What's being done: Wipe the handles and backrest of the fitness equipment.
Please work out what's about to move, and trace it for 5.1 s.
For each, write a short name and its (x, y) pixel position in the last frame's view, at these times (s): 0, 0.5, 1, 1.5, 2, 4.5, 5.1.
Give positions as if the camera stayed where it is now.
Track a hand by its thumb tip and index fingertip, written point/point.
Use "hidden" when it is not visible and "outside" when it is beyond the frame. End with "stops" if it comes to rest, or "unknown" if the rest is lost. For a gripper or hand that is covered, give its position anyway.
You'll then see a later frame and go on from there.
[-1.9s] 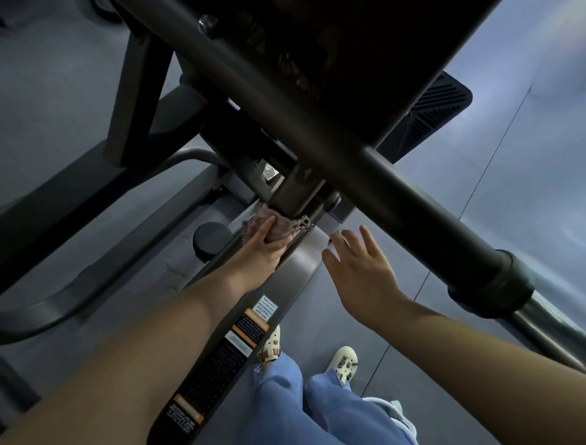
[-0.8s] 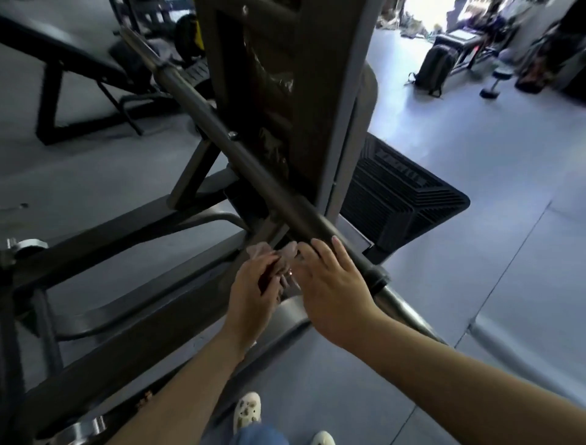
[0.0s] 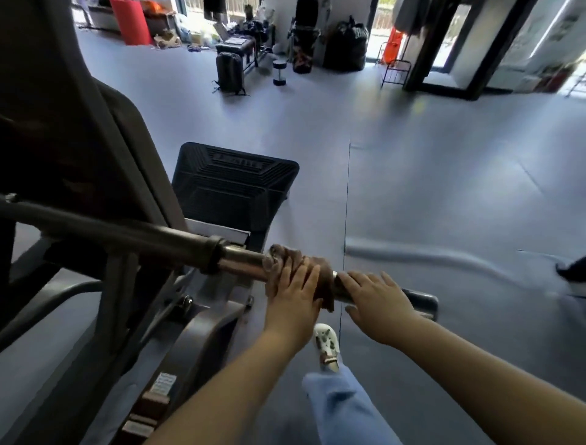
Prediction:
pinkish-gray cleaning cloth: (298, 271) (298, 273) (379, 291) (329, 288) (271, 266) (38, 226) (47, 215)
left hand: (321, 291)/(313, 260) (336, 272)/(314, 257) (402, 290)/(384, 280) (361, 272)/(337, 268) (290, 258)/(260, 243) (154, 223)/(107, 237) (153, 225)/(108, 236)
right hand: (343, 302)/(337, 264) (362, 303)/(343, 269) (446, 299)/(415, 298) (390, 261)/(369, 267) (312, 241)/(290, 248) (52, 242)/(20, 217) (30, 242)/(37, 217)

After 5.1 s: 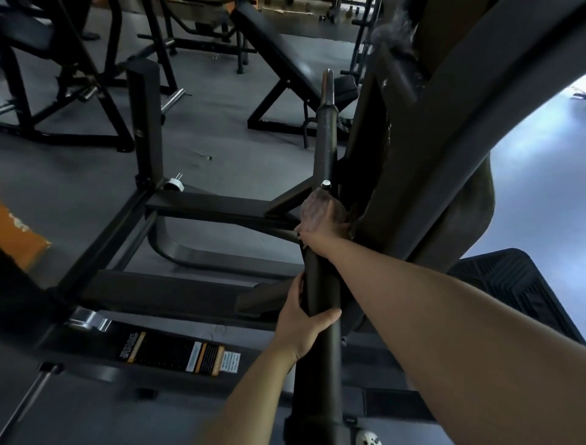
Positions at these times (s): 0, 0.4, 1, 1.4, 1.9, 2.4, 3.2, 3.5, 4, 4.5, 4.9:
pinkish-gray cleaning cloth: (320, 212) (317, 258) (317, 313) (380, 270) outside (515, 62) (537, 43) (498, 98) (530, 83) outside (526, 79)
left hand: (341, 312)/(312, 271) (335, 338)/(312, 289) (330, 343)/(295, 283) (353, 270)/(361, 262) outside outside outside (483, 57)/(496, 29) (561, 128)/(482, 69) (558, 84)/outside (510, 133)/outside
right hand: (290, 217)/(318, 206) (298, 284)/(334, 244) (322, 344)/(333, 301) (364, 305)/(353, 268) outside (489, 103)/(494, 21) outside (471, 140)/(439, 79) outside outside (461, 250)/(465, 200)

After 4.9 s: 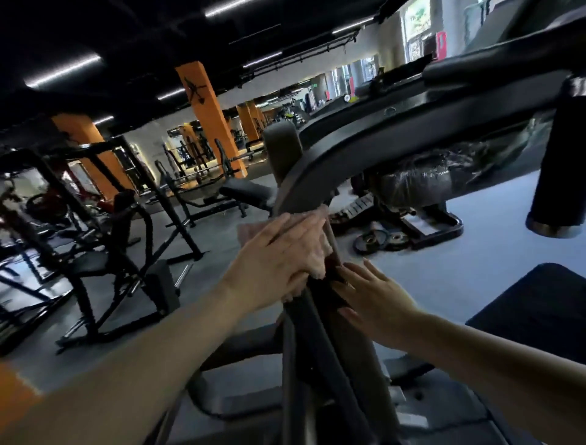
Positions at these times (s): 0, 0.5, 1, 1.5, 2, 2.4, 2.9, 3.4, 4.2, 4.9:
pinkish-gray cleaning cloth: (291, 240) (292, 268) (298, 264) (307, 289) (321, 319) (295, 278) (285, 254) (294, 301) (302, 327) (311, 364)
left hand: (304, 264)/(313, 219) (307, 300)/(315, 264) (310, 290)/(306, 251) (323, 311)/(319, 269) (333, 343)/(312, 305) (302, 265)/(266, 246) (281, 232)/(275, 203) (318, 298)/(283, 273) (331, 316)/(284, 294) (310, 361)/(301, 344)
right hand: (352, 329)/(340, 291) (346, 305)/(328, 271) (354, 307)/(328, 272) (357, 316)/(329, 275) (368, 345)/(336, 306) (320, 272)/(297, 254) (268, 221)/(279, 207) (276, 257)/(276, 236) (317, 324)/(287, 302) (354, 364)/(319, 346)

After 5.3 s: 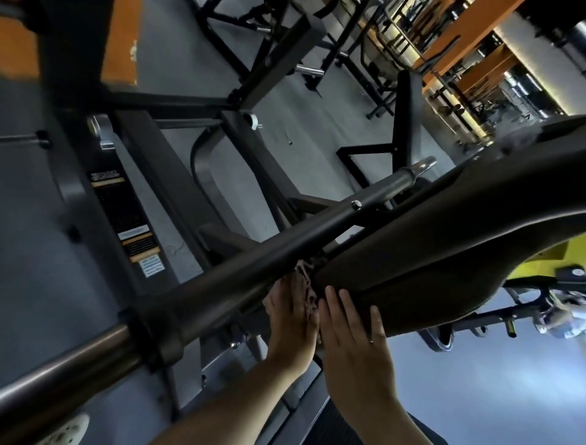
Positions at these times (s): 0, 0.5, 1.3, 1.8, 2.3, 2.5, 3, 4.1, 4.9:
pinkish-gray cleaning cloth: (298, 286) (266, 322) (291, 298) (383, 225) (547, 131) (549, 113) (416, 204) (357, 241) (349, 227)
left hand: (315, 303)/(295, 266) (267, 300)/(264, 287) (326, 305)/(287, 283) (406, 256)/(406, 207) (543, 155)/outside (552, 152)/(561, 91) (433, 179)/(425, 207) (391, 213)/(380, 232) unknown
right hand: (327, 348)/(329, 298) (314, 370)/(314, 305) (331, 352)/(330, 303) (413, 313)/(422, 264) (557, 219)/(570, 152) (575, 138)/(542, 137) (429, 252)/(460, 216) (340, 282)/(334, 239) (330, 247)/(339, 217)

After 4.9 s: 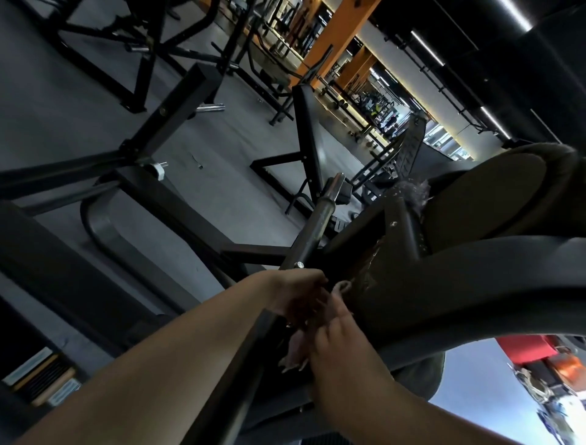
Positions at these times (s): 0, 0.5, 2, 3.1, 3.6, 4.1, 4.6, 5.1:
pinkish-gray cleaning cloth: (311, 328) (415, 227) (416, 211) (413, 215) (416, 204) (417, 205) (421, 225) (583, 218)
right hand: (301, 362)/(297, 315) (413, 272)/(425, 287) (496, 204)/(506, 216) (501, 194)/(516, 209) (499, 197)/(515, 210) (503, 194)/(517, 208) (500, 193)/(513, 206) outside

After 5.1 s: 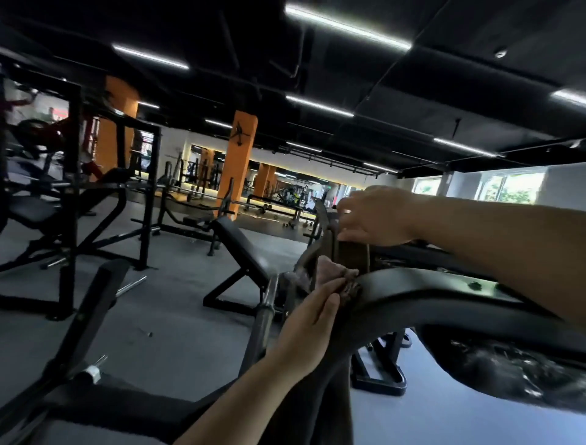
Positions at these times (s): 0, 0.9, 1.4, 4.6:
pinkish-gray cleaning cloth: (333, 276) (467, 285) (416, 310) (431, 271)
left hand: (337, 292)/(352, 275) (486, 313)/(473, 265) (388, 348)/(394, 269) unknown
right hand: (334, 236)/(329, 229) (464, 261)/(460, 264) (464, 316)/(422, 283) (373, 313)/(385, 288)

